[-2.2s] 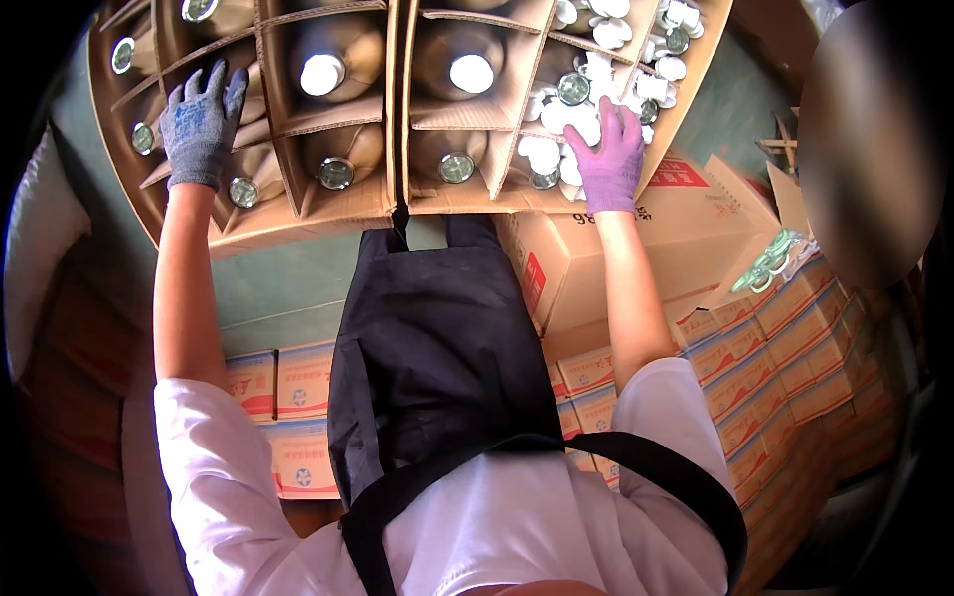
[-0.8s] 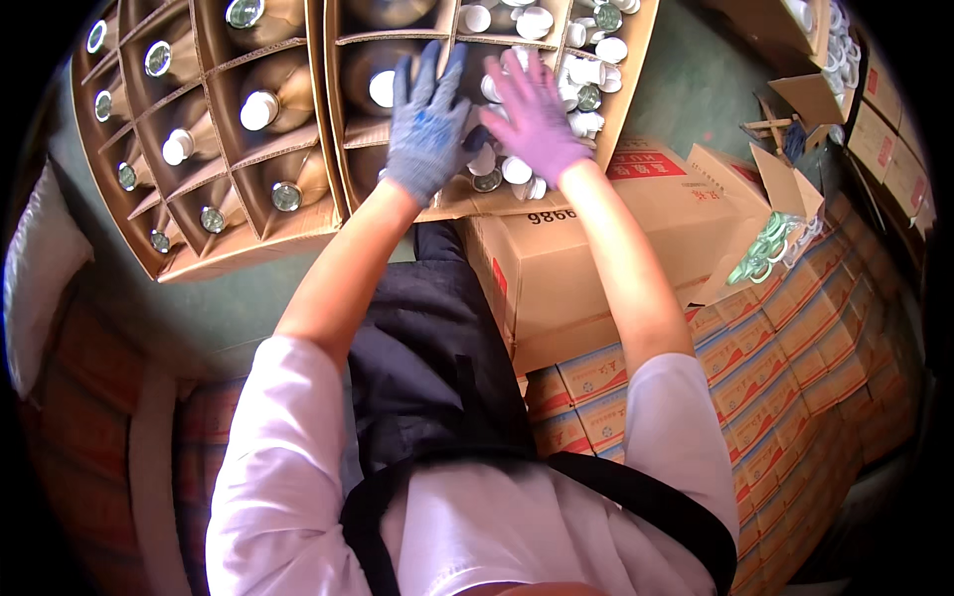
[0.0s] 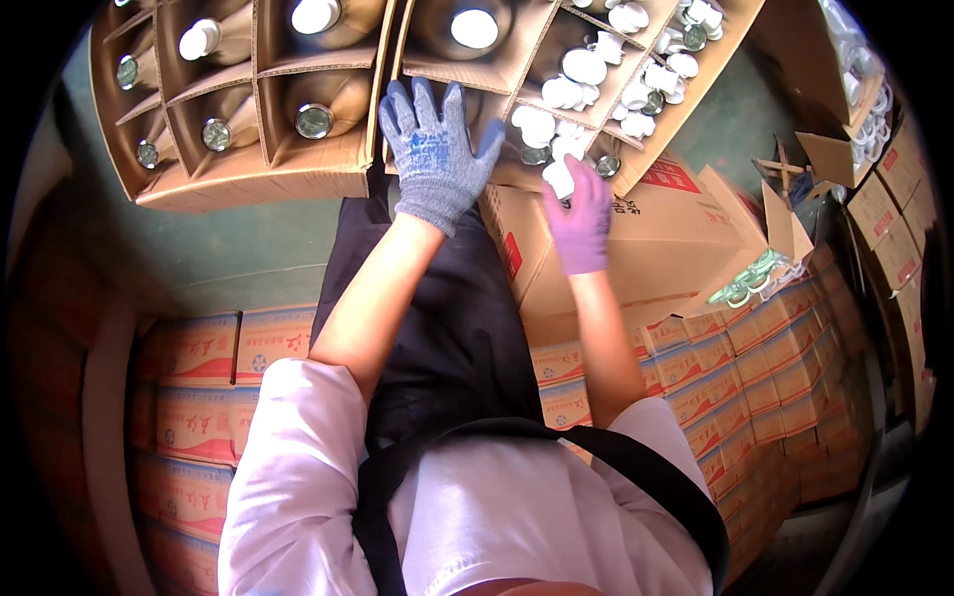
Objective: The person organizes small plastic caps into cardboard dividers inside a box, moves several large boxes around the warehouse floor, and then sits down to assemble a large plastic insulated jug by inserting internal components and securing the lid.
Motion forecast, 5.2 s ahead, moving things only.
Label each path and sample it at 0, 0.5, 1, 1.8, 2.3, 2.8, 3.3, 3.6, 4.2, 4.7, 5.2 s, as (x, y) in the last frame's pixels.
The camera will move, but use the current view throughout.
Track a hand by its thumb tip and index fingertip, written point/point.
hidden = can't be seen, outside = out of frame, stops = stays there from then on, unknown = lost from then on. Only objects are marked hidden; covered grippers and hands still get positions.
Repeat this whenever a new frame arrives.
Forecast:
white plastic cap: (560, 177) (529, 141) (520, 133) (311, 122) stops
white plastic cap: hidden hidden hidden (220, 175) (224, 134) (212, 141) stops
white plastic cap: hidden hidden hidden hidden hidden hidden hidden hidden (360, 148) (144, 158) (157, 142)
white plastic cap: hidden hidden hidden hidden hidden hidden hidden hidden (549, 143) outside hidden
left hand: (480, 127)/(455, 95) (473, 128)/(456, 89) (502, 150)/(503, 109) (253, 158)/(213, 148) (239, 125)/(207, 107) (515, 149)/(527, 127) (523, 110)/(559, 76) (530, 107)/(551, 76) (382, 155)/(362, 108) (163, 133)/(143, 146) (151, 133)/(155, 139)
right hand: (545, 185)/(576, 157) (519, 146)/(556, 116) (516, 147)/(533, 119) (319, 142)/(316, 113) (378, 151)/(382, 106) (534, 171)/(559, 147) (509, 159)/(532, 128) (550, 140)/(569, 122) (548, 160)/(564, 118) unknown

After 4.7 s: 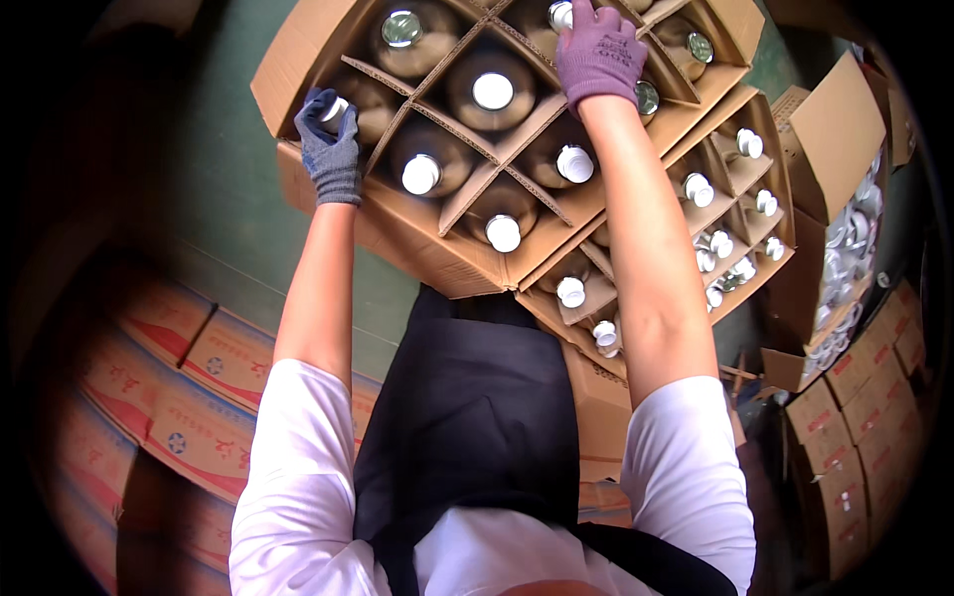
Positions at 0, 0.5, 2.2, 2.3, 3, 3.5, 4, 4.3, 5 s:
small bunch of white caps: hidden hidden (629, 288) (629, 290) (579, 341) (540, 338) (518, 273) (580, 28) outside
white plastic cap: hidden hidden hidden hidden hidden hidden (618, 357) (667, 208) (622, 90)
left hand: (354, 108)/(326, 98) (340, 94)/(329, 100) (626, 288)/(626, 268) (623, 294)/(627, 271) (569, 349)/(584, 322) (539, 351)/(538, 319) (513, 291)/(509, 252) (564, 56)/(546, 14) outside
right hand: (555, 27)/(583, 2) (529, 29)/outside (654, 317)/(688, 308) (662, 330)/(681, 333) (609, 343)/(641, 338) (593, 354)/(606, 340) (604, 359)/(619, 345) (643, 223)/(673, 194) (583, 110)/(619, 76)

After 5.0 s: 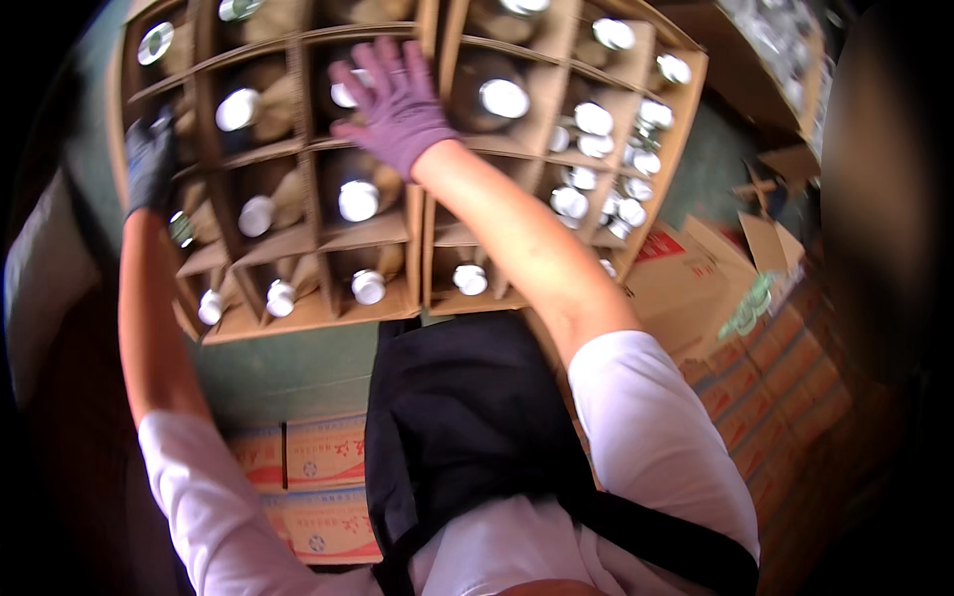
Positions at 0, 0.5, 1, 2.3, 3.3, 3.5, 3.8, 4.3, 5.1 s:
white plastic cap: hidden hidden (660, 150) (500, 1) outside stops
white plastic cap: hidden hidden hidden hidden hidden hidden (676, 148) (629, 261) hidden
left hand: (174, 110)/(145, 104) (234, 98)/(194, 76) (559, 137)/(563, 95) (185, 209)/(164, 203) (297, 188)/(267, 151) (590, 180)/(621, 153) (634, 90)/(665, 74) (609, 179)/(629, 135) (160, 27)/(142, 19)
right hand: (347, 131)/(348, 71) (612, 154)/(632, 136) (635, 151)/(672, 138) (484, 19)/outside (645, 126)/(672, 112) (660, 135)/(671, 115) (673, 140)/(690, 138) (616, 264)/(639, 242) (246, 25)/outside

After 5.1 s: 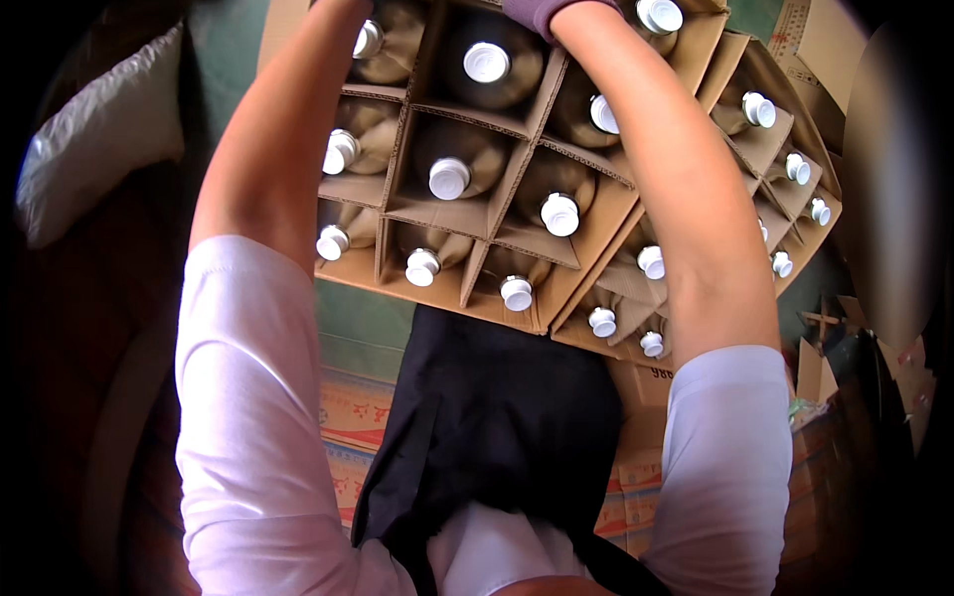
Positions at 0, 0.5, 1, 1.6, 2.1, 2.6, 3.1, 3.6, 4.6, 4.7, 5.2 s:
handful of white plastic caps: hidden hidden hidden hidden hidden (667, 330) (671, 323) (655, 319) (716, 339) (716, 347) (635, 441)
left hand: outside outside (518, 18)/outside (700, 253)/(704, 234) (704, 252)/(711, 228) (676, 323)/(666, 288) (673, 288)/(688, 284) (661, 280)/(681, 278) (730, 324)/(722, 299) (721, 334)/(718, 305) (651, 412)/(649, 384)
right hand: outside outside (725, 323)/(743, 315) (701, 276)/(722, 267) (687, 287)/(707, 265) (696, 347)/(718, 348) (675, 378)/(697, 369) (690, 305)/(712, 300) (700, 344)/(740, 322) (702, 354)/(748, 334) (634, 436)/(664, 422)

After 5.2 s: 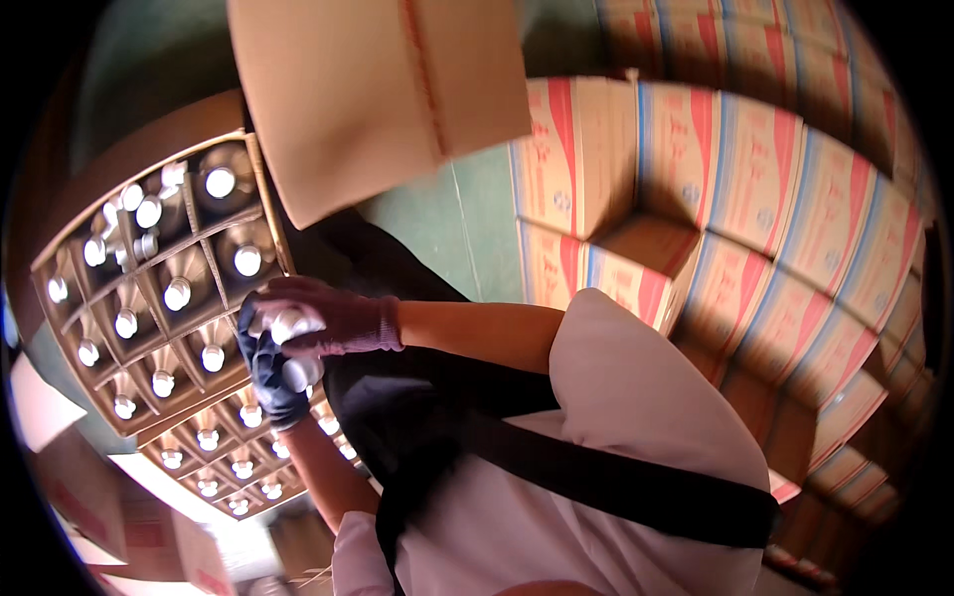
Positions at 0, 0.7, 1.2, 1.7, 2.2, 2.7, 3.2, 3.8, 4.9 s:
handful of white plastic caps: (295, 340) (437, 388) (436, 515) (422, 573) outside (438, 587) hidden hidden hidden
left hand: (263, 340)/(257, 301) (433, 386)/(407, 386) (442, 513)/(432, 514) (443, 579)/(444, 583) (419, 579)/(419, 579) (425, 581)/(426, 586) (441, 518)/(427, 522) (385, 468)/(366, 466) (173, 307)/(168, 271)
right hand: (290, 358)/(257, 303) (426, 394)/(402, 386) (421, 524)/(411, 509) (404, 582)/(410, 575) outside (425, 594)/outside (371, 461)/(360, 461) (336, 309)/(323, 273) (129, 186)/(105, 192)

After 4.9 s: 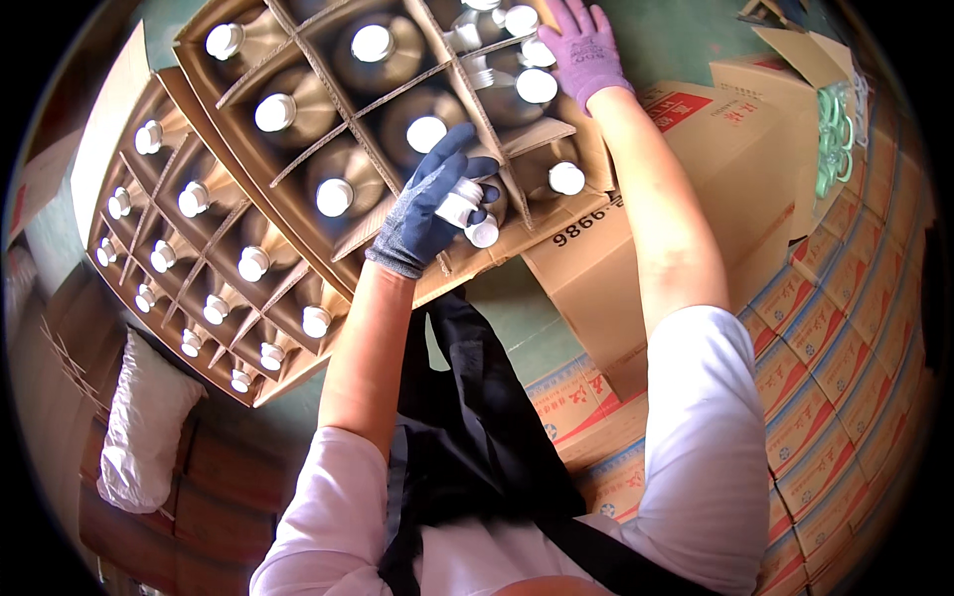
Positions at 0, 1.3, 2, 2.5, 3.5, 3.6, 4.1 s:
handful of white plastic caps: (464, 203) (441, 222) (409, 323) (408, 362) (283, 479) (251, 504) (157, 529)
handful of white plastic caps: hidden (479, 1) (582, 86) (508, 90) (308, 479) (254, 488) (135, 515)
left hand: (453, 158)/(473, 133) (413, 180)/(470, 182) (380, 288)/(439, 280) (397, 341)/(426, 324) (280, 477)/(275, 470) (240, 505)/(240, 492) (158, 540)/(150, 526)
right hand: (545, 53)/(538, 16) (461, 43)/(454, 9) (611, 74)/(594, 63) (473, 66)/(481, 73) (285, 472)/(285, 450) (240, 487)/(236, 468) (119, 511)/(125, 512)

